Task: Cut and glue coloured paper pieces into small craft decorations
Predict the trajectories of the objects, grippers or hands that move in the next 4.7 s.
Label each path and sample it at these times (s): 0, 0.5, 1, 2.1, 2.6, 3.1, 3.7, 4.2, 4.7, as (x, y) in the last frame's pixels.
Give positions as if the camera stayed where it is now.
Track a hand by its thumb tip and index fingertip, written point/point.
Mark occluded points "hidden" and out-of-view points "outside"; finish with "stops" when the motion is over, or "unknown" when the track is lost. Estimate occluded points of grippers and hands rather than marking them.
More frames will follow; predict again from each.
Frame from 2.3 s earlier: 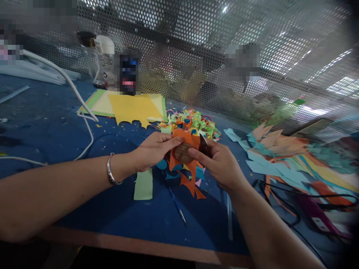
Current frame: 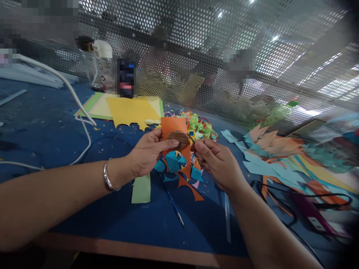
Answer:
orange paper sheet: (174, 127) (176, 126) (182, 131) (182, 133) (183, 133) (185, 133) (186, 134) (185, 135) (184, 138)
brown cardboard circle template: (178, 140) (177, 139) (181, 144) (182, 146) (181, 146) (181, 147) (181, 147) (179, 147) (179, 149)
left hand: (183, 142)/(182, 133) (183, 142)/(183, 132) (187, 148)/(186, 138) (187, 151)/(187, 139) (186, 149)/(185, 140) (185, 151)/(185, 142) (186, 152)/(180, 146) (184, 152)/(181, 146) (183, 154)/(181, 150)
right hand: (196, 143)/(197, 155) (197, 142)/(197, 155) (195, 145)/(202, 161) (196, 145)/(205, 163) (195, 145)/(202, 162) (194, 146)/(202, 163) (193, 145)/(201, 162) stops

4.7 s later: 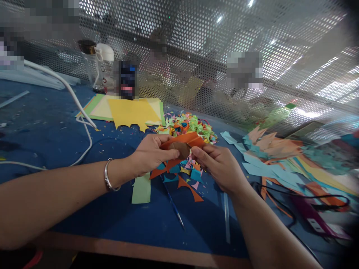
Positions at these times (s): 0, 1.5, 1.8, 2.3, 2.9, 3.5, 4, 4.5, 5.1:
orange paper sheet: (184, 139) (182, 134) (182, 140) (183, 132) (183, 136) (182, 138) stops
brown cardboard circle template: (179, 150) (174, 143) (178, 151) (176, 142) (180, 146) (180, 147) (180, 148) (181, 148) (181, 151)
left hand: (183, 155)/(180, 151) (179, 148)/(173, 133) (183, 155)/(178, 138) (186, 145)/(182, 136) (188, 150)/(183, 138) (189, 151)/(188, 143) (189, 152)/(186, 149) (188, 152)/(180, 154) (189, 155)/(178, 157)
right hand: (192, 148)/(198, 164) (184, 153)/(189, 159) (186, 152)/(188, 157) (196, 144)/(195, 158) (193, 146)/(201, 163) (193, 148)/(199, 164) (193, 148)/(198, 163) stops

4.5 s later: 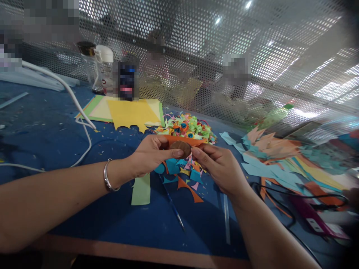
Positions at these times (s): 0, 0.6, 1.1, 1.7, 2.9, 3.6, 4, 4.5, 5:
orange paper sheet: (183, 140) (181, 141) (180, 142) (181, 148) hidden hidden hidden (180, 157) (179, 159)
brown cardboard circle template: (180, 149) (180, 152) (180, 154) (179, 158) (175, 165) stops
small dark scissors: (196, 149) (195, 150) (196, 151) (197, 154) (194, 163) stops
left hand: (187, 153)/(180, 155) (188, 156)/(178, 158) (186, 160)/(190, 153) (184, 164)/(188, 161) (176, 175)/(171, 175) (175, 177)/(173, 177) (175, 175)/(175, 177) (176, 175)/(171, 176) (177, 175)/(164, 172)
right hand: (192, 149)/(197, 164) (190, 151)/(195, 164) (190, 153)/(198, 167) (188, 156)/(193, 168) (182, 165)/(186, 171) (180, 166)/(184, 173) (181, 165)/(186, 172) (181, 165)/(187, 172) (180, 165)/(189, 174)

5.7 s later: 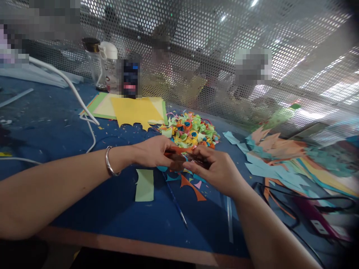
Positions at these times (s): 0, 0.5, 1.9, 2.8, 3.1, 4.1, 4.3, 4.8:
orange paper sheet: (182, 150) (191, 134) (194, 135) (201, 139) (201, 146) (201, 151) (205, 153) (205, 153)
brown cardboard circle template: (177, 161) (189, 149) (187, 152) (185, 152) (184, 154) (182, 154) stops
small dark scissors: (197, 158) (209, 147) (202, 147) (202, 148) (202, 151) hidden hidden hidden
left hand: (182, 172)/(180, 170) (196, 162)/(199, 148) (194, 159)/(195, 156) (189, 159)/(192, 155) (186, 161)/(191, 159) (182, 162)/(185, 165) (182, 162)/(183, 165) (183, 162)/(186, 166)
right hand: (184, 162)/(194, 166) (196, 149)/(200, 155) (197, 147)/(200, 164) (196, 150)/(200, 165) (194, 151)/(198, 165) (193, 154)/(198, 166) (193, 154)/(191, 160) (192, 154)/(189, 158)

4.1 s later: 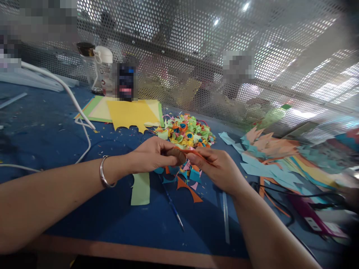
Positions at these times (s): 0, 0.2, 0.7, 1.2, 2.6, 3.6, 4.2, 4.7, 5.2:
orange paper sheet: (195, 153) (199, 154) (199, 155) (198, 154) (187, 153) (197, 150) (195, 150) (194, 149) (191, 149)
brown cardboard circle template: (177, 156) (177, 157) (177, 157) (176, 157) (174, 162) (168, 164) (169, 163) (147, 160) (147, 160)
left hand: (177, 164)/(181, 167) (177, 164)/(178, 167) (178, 164)/(181, 168) (180, 166)/(182, 170) (173, 171)/(172, 173) (175, 159)/(159, 168) (179, 160)/(174, 141) (168, 147)/(169, 138) (176, 160)/(174, 152)
right hand: (187, 156)/(194, 168) (188, 156)/(187, 162) (187, 156)/(185, 160) (187, 157)/(187, 164) (185, 157)/(194, 171) (188, 152)/(213, 170) (186, 152)/(210, 170) (184, 153)/(188, 156) (182, 154)/(186, 158)

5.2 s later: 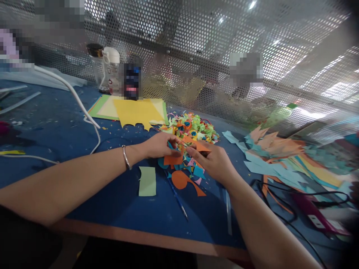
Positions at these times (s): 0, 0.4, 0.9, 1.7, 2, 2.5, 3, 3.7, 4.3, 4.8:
orange paper sheet: (195, 145) (192, 143) (186, 140) (176, 141) (183, 141) (187, 143) (187, 140) (194, 138) (196, 149) (197, 157)
small dark scissors: (204, 154) (205, 154) (204, 153) (202, 149) (202, 150) (202, 151) (202, 142) (202, 143) (198, 150) hidden
left hand: (181, 155)/(179, 148) (176, 147)/(172, 148) (175, 139)/(174, 139) (173, 144)/(169, 125) (179, 154)/(181, 128) (181, 154)/(182, 129) (176, 152)/(177, 136) (187, 143)/(179, 131) (194, 141)/(189, 135) (193, 142)/(195, 140)
right hand: (187, 149)/(191, 154) (187, 149)/(191, 150) (187, 149)/(191, 153) (191, 145)/(194, 156) (189, 147)/(192, 156) (190, 148)/(200, 161) (197, 140)/(197, 154) (195, 141)/(198, 155) (187, 149)/(193, 157) (213, 133)/(212, 145)

